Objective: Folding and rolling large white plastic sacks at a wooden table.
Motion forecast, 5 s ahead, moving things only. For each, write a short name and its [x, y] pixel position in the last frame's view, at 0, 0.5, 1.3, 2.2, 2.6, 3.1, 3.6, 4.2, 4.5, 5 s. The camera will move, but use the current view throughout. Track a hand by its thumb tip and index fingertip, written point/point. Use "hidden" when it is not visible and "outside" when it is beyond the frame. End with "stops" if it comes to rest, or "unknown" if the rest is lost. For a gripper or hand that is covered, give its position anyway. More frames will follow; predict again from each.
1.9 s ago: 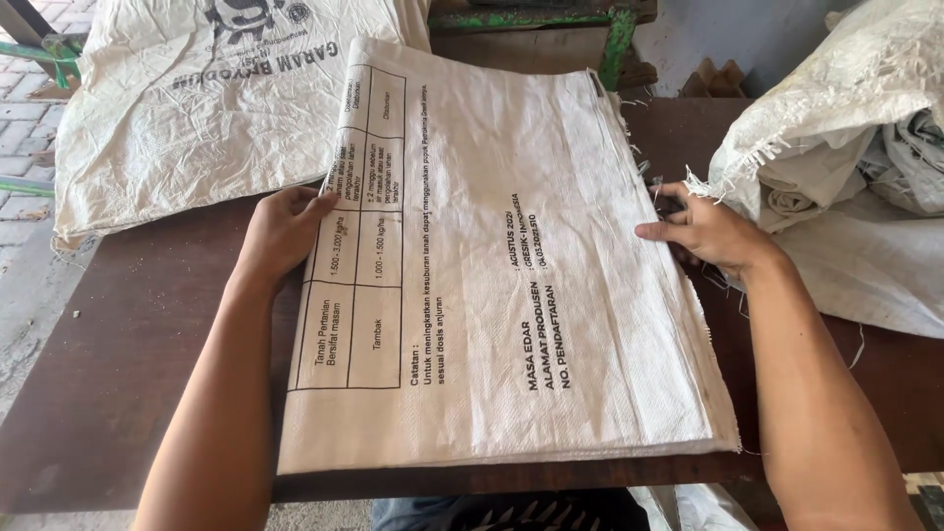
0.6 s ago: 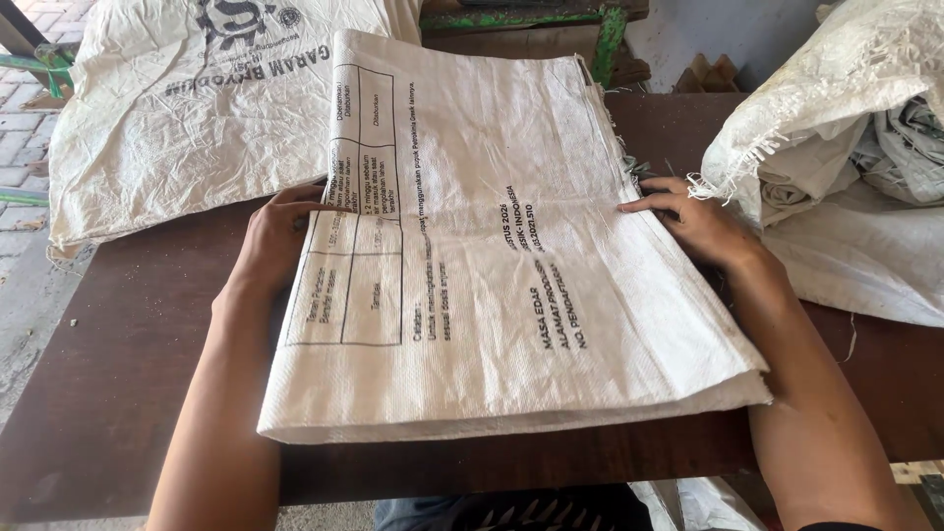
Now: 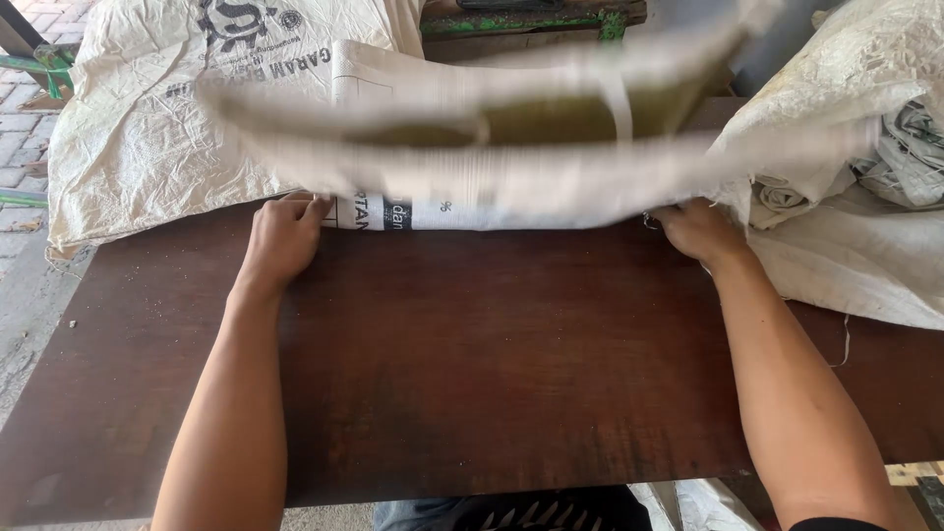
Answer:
white woven sack with black printed table and band: [501, 155] [492, 131] [483, 157] [486, 219] [494, 231] [485, 239] [478, 233] [483, 232] [479, 230] [476, 228]
left hand: [329, 198]/[326, 206] [324, 193]/[318, 207] [323, 203]/[317, 199] [356, 235]/[335, 199] [332, 217]/[332, 179] [326, 194]/[315, 215] [320, 205]/[289, 190] [329, 198]/[288, 154] [457, 299]/[446, 239] [425, 315]/[408, 254]
right hand: [648, 202]/[649, 194] [663, 182]/[655, 182] [650, 196]/[667, 191] [645, 242]/[648, 208] [675, 194]/[710, 176] [637, 195]/[648, 171] [556, 256]/[557, 206] [554, 258]/[554, 198] [553, 260]/[553, 200] [557, 251]/[553, 207]

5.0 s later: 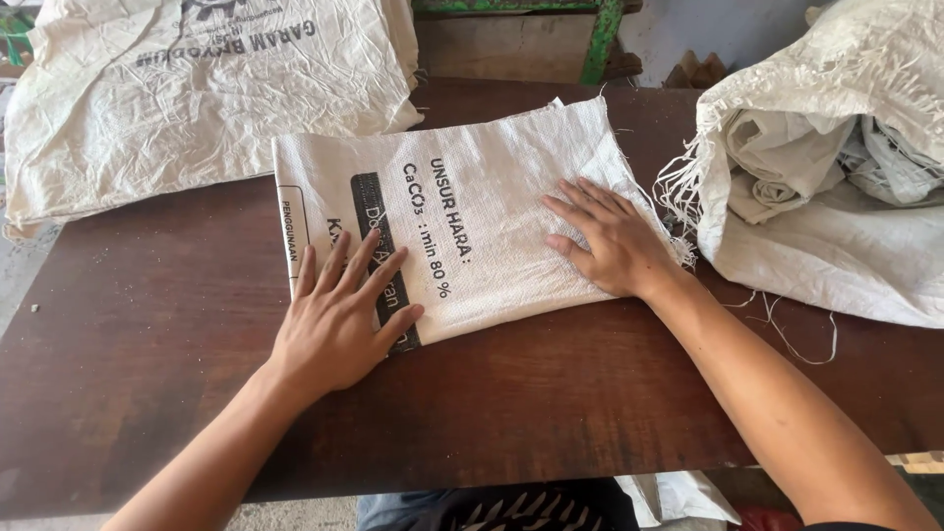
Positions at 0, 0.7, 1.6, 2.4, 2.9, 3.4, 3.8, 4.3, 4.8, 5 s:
left hand: [416, 309]/[399, 247] [308, 266]/[286, 218] [280, 330]/[278, 258] [715, 452]/[698, 359] [910, 528]/outside [808, 466]/outside [715, 177]/[807, 244] outside/[437, 2] [242, 249]/[260, 217] [286, 323]/[307, 264]
right hand: [550, 244]/[546, 200] [556, 240]/[552, 205] [571, 229]/[573, 217] [589, 225]/[587, 211] [691, 322]/[680, 290] [638, 337]/[642, 294] [576, 393]/[594, 337] [298, 412]/[198, 475] [280, 339]/[277, 271] [365, 423]/[351, 315]

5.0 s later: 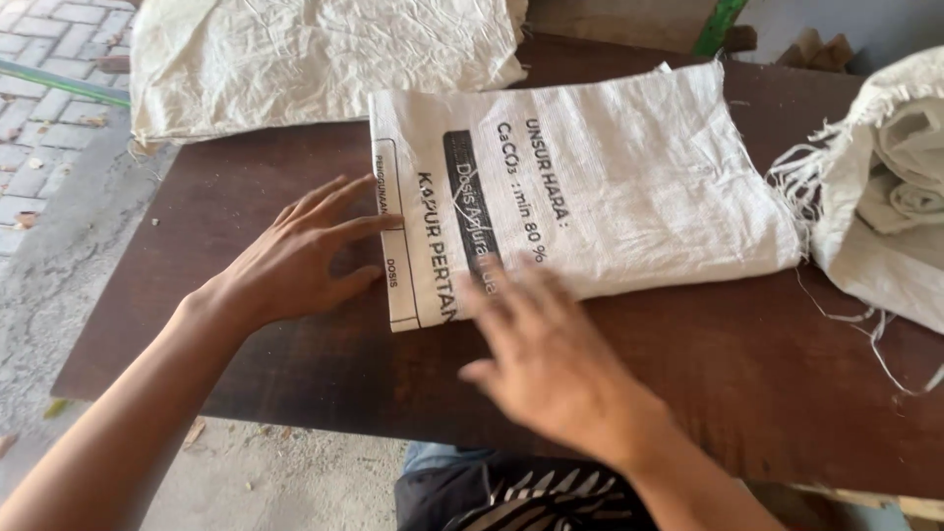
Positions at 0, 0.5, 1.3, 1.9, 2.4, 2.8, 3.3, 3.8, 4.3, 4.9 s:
white woven sack with black printed table and band: [572, 192] [576, 211] [619, 195] [597, 133] [557, 154] [544, 173] [549, 157] [543, 163] [542, 171] [542, 174]
left hand: [376, 271]/[401, 216] [522, 365]/[523, 352] [474, 220]/[464, 221] [493, 193]/[470, 141] [457, 187]/[456, 167] [432, 191]/[435, 188] [445, 173]/[442, 145] [445, 176]/[445, 179] [449, 191]/[413, 184] [445, 198]/[394, 119]
right hand: [455, 380]/[452, 272] [587, 380]/[581, 305] [770, 287]/[734, 229] [698, 222]/[684, 218] [748, 155]/[677, 151] [768, 122]/[779, 112] [691, 204]/[674, 216] [645, 209]/[646, 215] [636, 231]/[655, 177] [636, 232]/[637, 193]

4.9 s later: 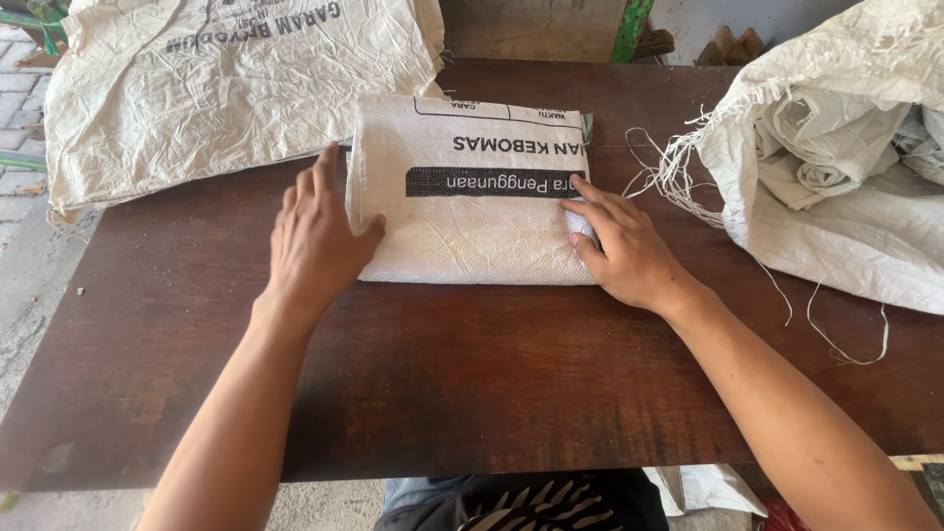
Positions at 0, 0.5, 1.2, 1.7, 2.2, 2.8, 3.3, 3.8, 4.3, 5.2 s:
white woven sack with black printed table and band: [472, 192] [488, 232] [490, 240] [492, 276] [501, 238] [479, 241] [450, 239] [519, 195] [499, 209] [500, 199]
left hand: [382, 224]/[321, 153] [377, 201]/[320, 156] [392, 202]/[357, 161] [384, 199]/[361, 165] [404, 203]/[363, 172] [390, 199]/[356, 158] [379, 185]/[369, 152] [440, 263]/[452, 209] [487, 344]/[486, 217] [469, 327]/[498, 243]
right hand: [570, 238]/[567, 201] [567, 262]/[591, 285] [581, 241]/[600, 219] [577, 257]/[603, 267] [593, 217]/[607, 244] [567, 258]/[569, 264] [547, 322]/[540, 301] [623, 209]/[618, 203] [578, 247]/[579, 246] [581, 234]/[602, 225]

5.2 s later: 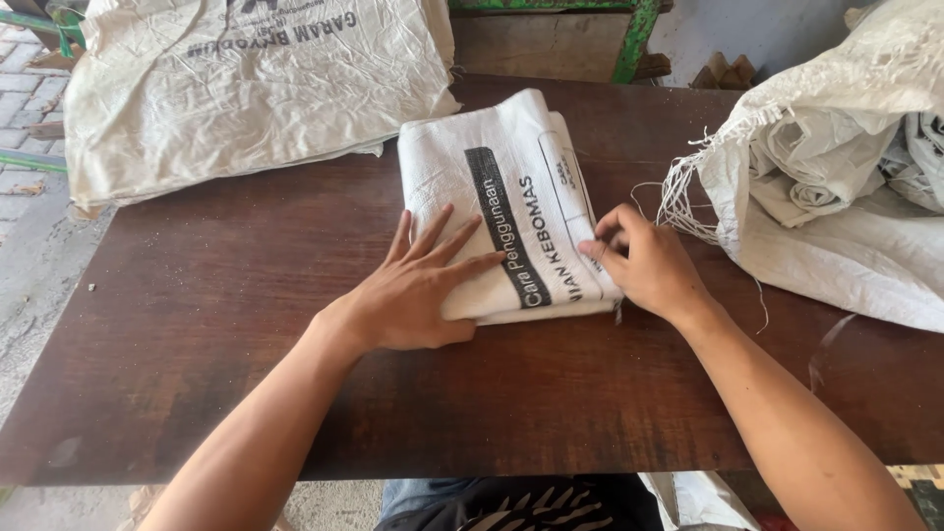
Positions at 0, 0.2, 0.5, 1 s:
white woven sack with black printed table and band: [504, 211] [496, 218] [467, 229] [513, 241]
left hand: [473, 335]/[502, 253] [457, 336]/[488, 247] [488, 345]/[520, 264] [436, 296]/[493, 258]
right hand: [582, 246]/[602, 238] [566, 269]/[579, 231] [549, 291]/[535, 276] [562, 281]/[577, 207]

